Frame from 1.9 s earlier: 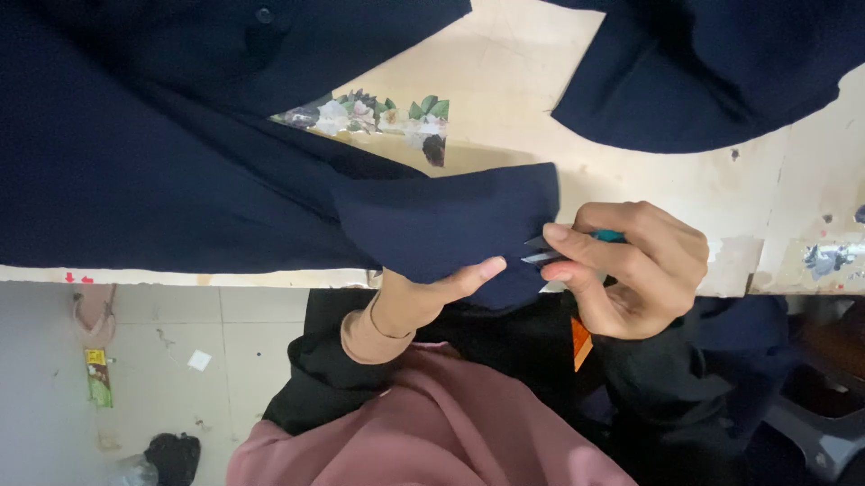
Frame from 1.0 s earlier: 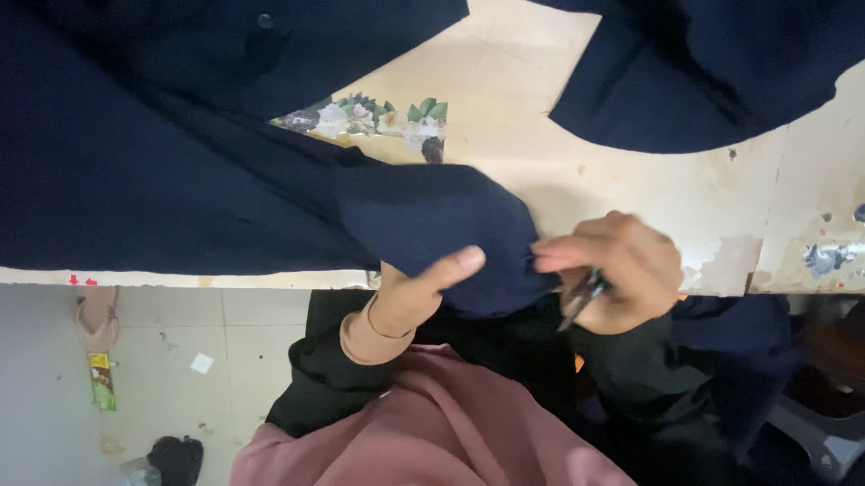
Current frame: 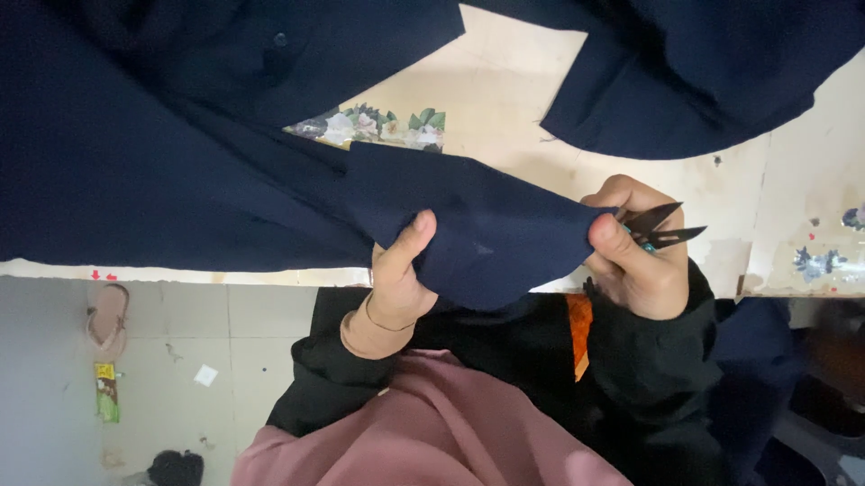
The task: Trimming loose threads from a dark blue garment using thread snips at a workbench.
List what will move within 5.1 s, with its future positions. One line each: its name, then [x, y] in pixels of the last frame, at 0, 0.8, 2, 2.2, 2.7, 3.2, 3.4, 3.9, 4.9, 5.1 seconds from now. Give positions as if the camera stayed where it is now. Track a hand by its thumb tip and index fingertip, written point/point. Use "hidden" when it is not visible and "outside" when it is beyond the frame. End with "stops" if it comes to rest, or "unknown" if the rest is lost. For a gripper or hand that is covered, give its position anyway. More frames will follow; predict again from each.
dark blue button shirt: [230, 135] [232, 136] [202, 164] [207, 169] [207, 169] [193, 173] [202, 169] [205, 163] [199, 167] [199, 167]
teal-handled thread snips: [649, 234] [677, 233] [662, 303] [601, 370] [606, 343] [608, 323] [594, 349] [605, 355] [573, 351] [573, 357]
left hand: [463, 264]/[455, 271] [457, 362]/[538, 331] [500, 321]/[504, 329] [505, 326]/[510, 332] [517, 341]/[523, 315] [531, 350]/[515, 356] [534, 349]/[525, 352] [521, 365]/[538, 345] [528, 398]/[512, 402] [526, 397]/[510, 401]
right hand: [598, 216]/[598, 239] [618, 215]/[628, 196] [622, 260]/[601, 271] [516, 356]/[535, 308] [551, 328]/[539, 323] [573, 378]/[611, 282] [564, 350]/[594, 309] [582, 368]/[594, 320] [558, 343]/[564, 343] [559, 358]/[562, 351]

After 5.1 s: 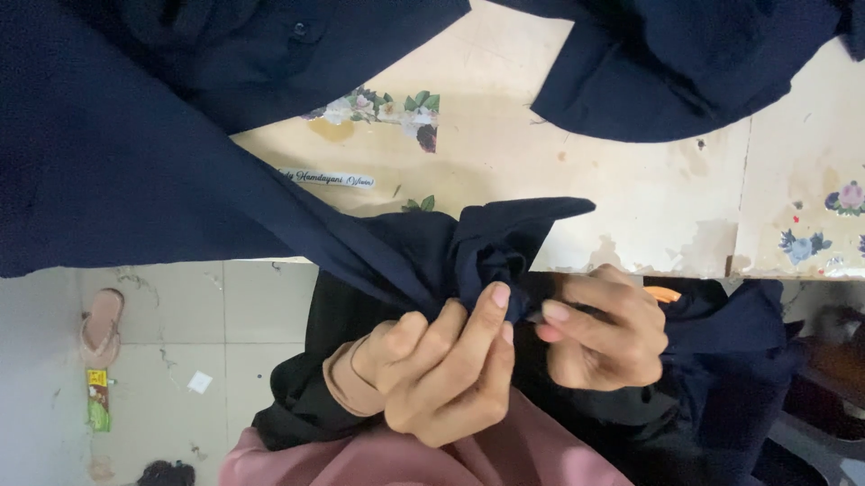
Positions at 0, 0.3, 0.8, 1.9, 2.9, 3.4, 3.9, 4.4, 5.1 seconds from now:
dark blue button shirt: [203, 108] [198, 104] [196, 104] [227, 103] [239, 98] [245, 94] [254, 95] [245, 98] [233, 95]
teal-handled thread snips: [557, 315] [552, 315] [632, 280] [639, 255] [618, 244] [613, 276] [602, 246] [632, 232] [628, 200]
left hand: [509, 337]/[495, 345] [488, 345]/[487, 340] [477, 313]/[466, 327] [369, 380]/[321, 317] [441, 286]/[429, 267] [452, 276]/[448, 236] [447, 275]/[440, 239] [357, 247]/[400, 210] [462, 306]/[444, 315]
right hand: [544, 316]/[547, 309] [539, 326]/[553, 301] [644, 296]/[664, 258] [607, 225]/[617, 166] [591, 212]/[619, 174] [567, 243]/[547, 253] [584, 235]/[594, 177] [608, 197]/[609, 181] [609, 195]/[634, 156]

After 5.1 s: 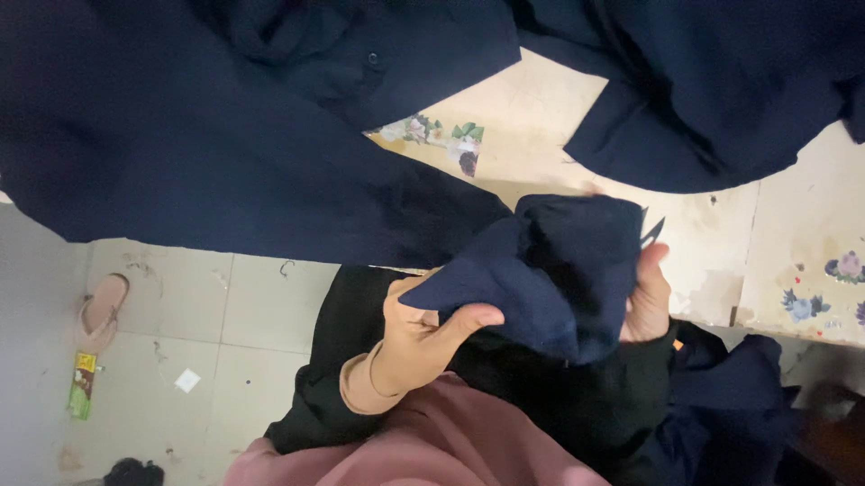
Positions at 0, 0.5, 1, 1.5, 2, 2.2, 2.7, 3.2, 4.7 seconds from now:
dark blue button shirt: [318, 101] [325, 89] [339, 88] [338, 86] [357, 45] [386, 3] outside outside outside
teal-handled thread snips: [649, 236] [635, 282] [559, 344] [551, 325] [557, 311] [559, 307] [556, 337] [558, 336] [769, 171]
left hand: [498, 309]/[479, 316] [423, 283]/[464, 286] [485, 333]/[488, 276] [458, 310]/[488, 309] [463, 313]/[488, 311] [473, 309]/[488, 313] [472, 319]/[487, 324] [502, 350]/[479, 338] [342, 223]/[326, 193]
right hand: [632, 230]/[656, 198] [588, 221]/[611, 236] [548, 302]/[519, 281] [525, 300]/[502, 288] [507, 295]/[499, 297] [512, 293]/[502, 291] [504, 324]/[493, 315] [499, 346]/[498, 335] [749, 169]/[778, 131]

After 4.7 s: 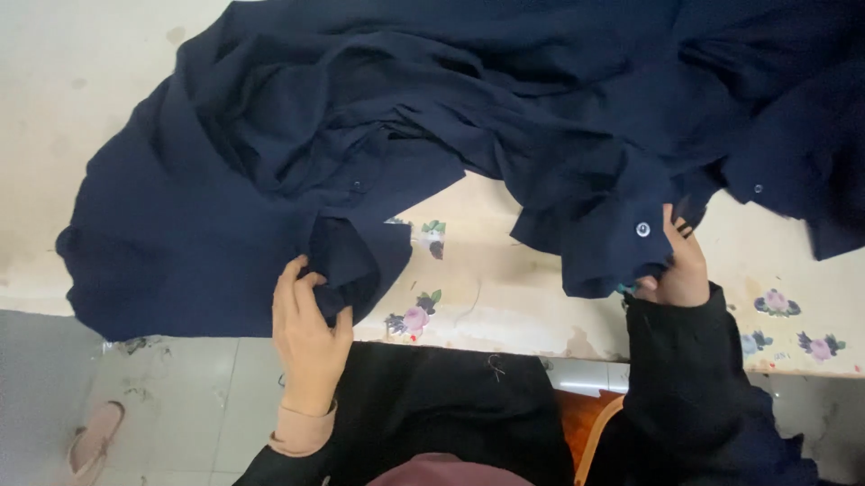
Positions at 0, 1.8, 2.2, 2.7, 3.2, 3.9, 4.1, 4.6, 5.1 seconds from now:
dark blue button shirt: [406, 128] [422, 193] [421, 227] [442, 244] stops
teal-handled thread snips: [672, 236] hidden [530, 350] [560, 407] [607, 370] [579, 360] [568, 367] [574, 386] [582, 362]
left hand: [336, 308]/[323, 284] [175, 130]/[135, 102] [440, 351]/[433, 359] [485, 360]/[483, 336] [471, 376]/[472, 364] [457, 421]/[427, 390] [461, 419]/[426, 393] [453, 427]/[425, 395] [470, 433]/[440, 396]
right hand: [658, 236]/[667, 207] [708, 201]/[698, 182] [511, 346]/[511, 328] [510, 371]/[506, 362] [562, 362]/[566, 361] [563, 387]/[571, 345] [548, 379]/[560, 355] [538, 359]/[543, 352] [553, 353]/[551, 371]

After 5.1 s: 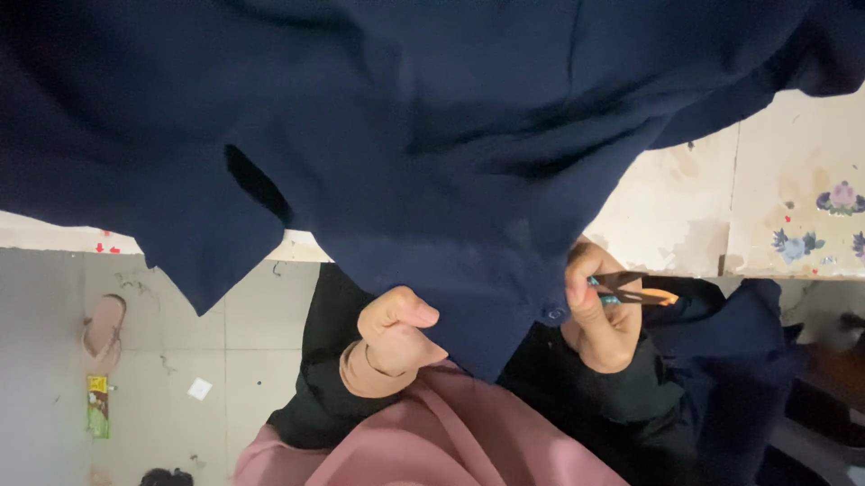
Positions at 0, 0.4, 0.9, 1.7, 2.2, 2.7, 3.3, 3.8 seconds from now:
teal-handled thread snips: [611, 289] [602, 289] [614, 296] [593, 291] [574, 306] [554, 300] [556, 300] [617, 332]
left hand: [463, 355]/[428, 313] [488, 292]/[474, 261] [492, 295]/[470, 230] [478, 298]/[465, 251] [487, 311]/[494, 264] [489, 317]/[504, 272] [494, 314]/[505, 263] [486, 299]/[476, 246]
right hand: [574, 278]/[566, 297] [562, 286]/[560, 298] [594, 267]/[575, 277] [571, 286]/[584, 284] [553, 325]/[560, 295] [533, 311]/[543, 291] [533, 303]/[537, 282] [547, 304]/[550, 321]

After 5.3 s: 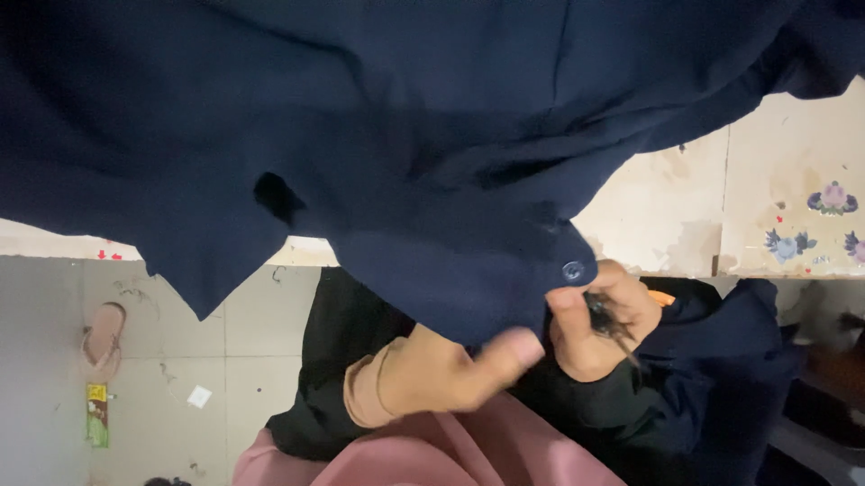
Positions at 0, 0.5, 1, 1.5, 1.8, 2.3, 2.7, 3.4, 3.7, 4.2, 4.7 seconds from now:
dark blue button shirt: [412, 115] [404, 108] [405, 110] [403, 109] [412, 108] [402, 111] [406, 110] [404, 113] [404, 117] [421, 112] [436, 113]
teal-handled thread snips: [605, 319] [585, 300] [561, 275] [569, 294] [544, 361] [561, 295] [552, 294] [588, 349] [584, 362] [595, 371] [640, 319]
left hand: [532, 344]/[537, 289] [486, 279]/[489, 276] [462, 254]/[449, 283] [490, 271]/[492, 274] [495, 295]/[508, 276] [510, 264]/[510, 266] [500, 277]/[508, 263] [531, 320]/[515, 316] [520, 320]/[536, 304] [564, 282]/[549, 225] [564, 278]/[551, 238]
right hand: [560, 290]/[566, 292] [557, 270]/[553, 269] [531, 280]/[564, 255] [545, 307]/[576, 279] [530, 298]/[508, 312] [529, 301]/[553, 279] [525, 297]/[540, 280] [586, 271]/[559, 275] [574, 304]/[554, 320] [573, 346]/[560, 332] [600, 314]/[652, 281]

